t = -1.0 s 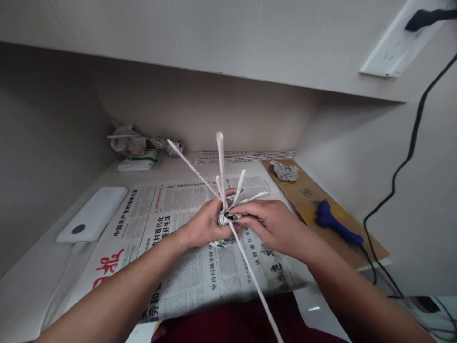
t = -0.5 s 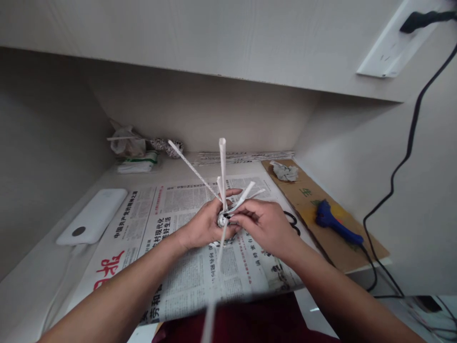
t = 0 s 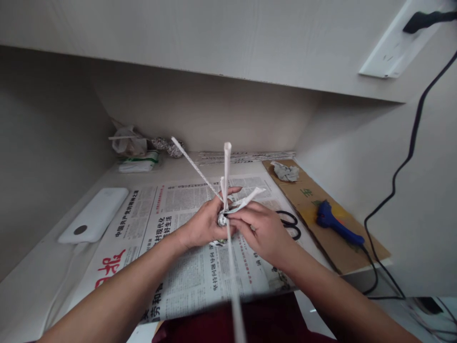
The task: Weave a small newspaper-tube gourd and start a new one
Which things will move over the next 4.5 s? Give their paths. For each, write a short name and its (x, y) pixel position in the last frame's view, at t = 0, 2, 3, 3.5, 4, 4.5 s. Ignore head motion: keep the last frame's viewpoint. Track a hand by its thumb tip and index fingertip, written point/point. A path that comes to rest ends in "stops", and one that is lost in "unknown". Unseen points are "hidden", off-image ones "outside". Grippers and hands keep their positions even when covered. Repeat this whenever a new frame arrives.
left hand: (237, 229)/(240, 190) (240, 238)/(246, 199) (243, 237)/(240, 185) (242, 233)/(239, 185) (240, 234)/(236, 201) (241, 234)/(237, 203)
right hand: (237, 221)/(227, 220) (253, 209)/(236, 205) (247, 215)/(241, 212) (242, 210)/(243, 208) (245, 221)/(244, 222) (247, 220)/(246, 219)

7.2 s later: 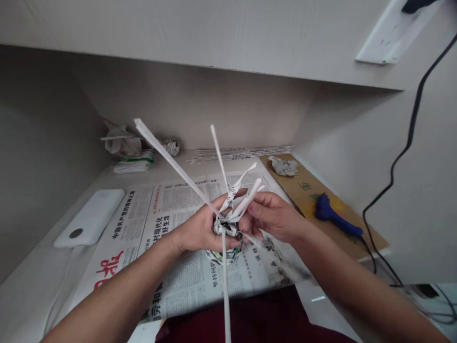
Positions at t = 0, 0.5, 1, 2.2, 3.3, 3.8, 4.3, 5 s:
left hand: (239, 250)/(245, 192) (238, 250)/(245, 193) (242, 249)/(251, 198) (238, 245)/(241, 188) (241, 243)/(242, 186) (239, 244)/(241, 186) (240, 241)/(240, 185) (241, 236)/(238, 182)
right hand: (247, 208)/(238, 214) (247, 222)/(252, 229) (236, 210)/(242, 214) (233, 220)/(236, 223) (235, 226)/(230, 234) (235, 229)/(235, 235) (232, 224)/(232, 231) (221, 245)/(237, 238)

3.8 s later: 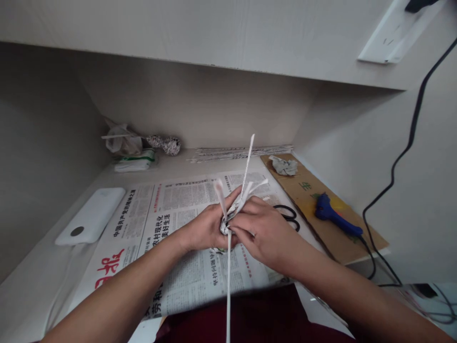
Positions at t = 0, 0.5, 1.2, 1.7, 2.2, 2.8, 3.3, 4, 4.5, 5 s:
left hand: (239, 242)/(242, 185) (240, 240)/(241, 184) (242, 235)/(238, 181) (240, 233)/(239, 183) (241, 232)/(241, 185) (239, 239)/(247, 198) (239, 238)/(246, 200) (237, 240)/(241, 187) (238, 237)/(240, 185) (238, 243)/(243, 190)
right hand: (235, 228)/(236, 234) (233, 223)/(233, 230) (222, 244)/(238, 237) (237, 212)/(236, 208) (250, 221)/(245, 224) (238, 216)/(236, 220) (235, 214)/(224, 213) (232, 220)/(227, 219) (234, 219)/(229, 226) (232, 220)/(231, 230)

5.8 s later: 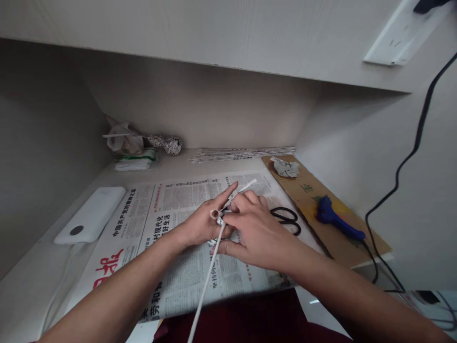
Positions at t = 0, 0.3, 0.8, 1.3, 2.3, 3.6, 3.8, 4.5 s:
half-woven newspaper-tube gourd with protruding strands: (219, 224) (222, 220) (224, 220) (225, 220) (221, 213) (221, 216) (222, 210) (221, 209)
left hand: (237, 233)/(237, 184) (236, 226)/(234, 179) (238, 225)/(237, 180) (240, 225)/(239, 189) (233, 214)/(218, 198) (234, 219)/(225, 203) (232, 212)/(221, 198) (233, 210)/(223, 197)
right hand: (216, 248)/(230, 236) (253, 204)/(243, 200) (237, 207)/(232, 185) (242, 204)/(236, 206) (243, 215)/(233, 205) (234, 224)/(225, 215) (238, 212)/(233, 204) (229, 190)/(226, 192)

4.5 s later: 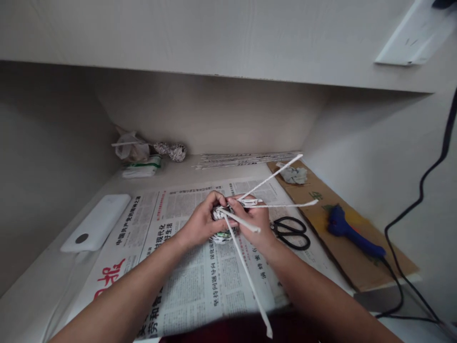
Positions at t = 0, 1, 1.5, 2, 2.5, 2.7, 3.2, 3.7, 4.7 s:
left hand: (235, 222)/(226, 207) (225, 205)/(227, 203) (223, 205)/(224, 203) (222, 206)/(223, 206) (224, 206)/(225, 203) (224, 206)/(224, 204) (227, 206)/(222, 207) (222, 202)/(217, 205) (227, 205)/(229, 206)

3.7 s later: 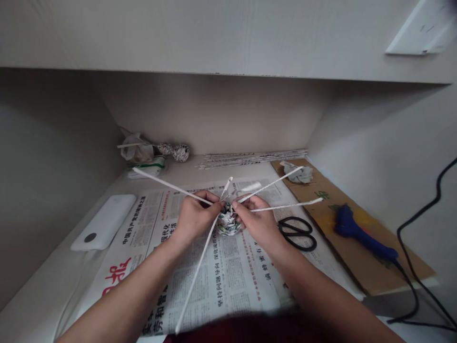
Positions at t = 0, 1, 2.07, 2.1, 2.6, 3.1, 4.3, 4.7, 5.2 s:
half-woven newspaper-tube gourd with protruding strands: (228, 218) (231, 222) (240, 223) (240, 223) (243, 226) (243, 227) (236, 223) (235, 223) (240, 220)
left hand: (224, 202)/(219, 205) (230, 205)/(232, 206) (236, 207)/(235, 205) (235, 207)/(235, 206) (237, 213)/(239, 213) (241, 211)/(237, 213) (230, 202)/(228, 203) (230, 202)/(227, 203) (234, 203)/(233, 206)
right hand: (233, 201)/(235, 205) (239, 202)/(232, 202) (239, 198)/(237, 197) (239, 199)/(237, 197) (239, 200)/(237, 198) (240, 200)/(240, 198) (242, 207)/(247, 225) (240, 214)/(232, 190) (243, 195)/(248, 199)

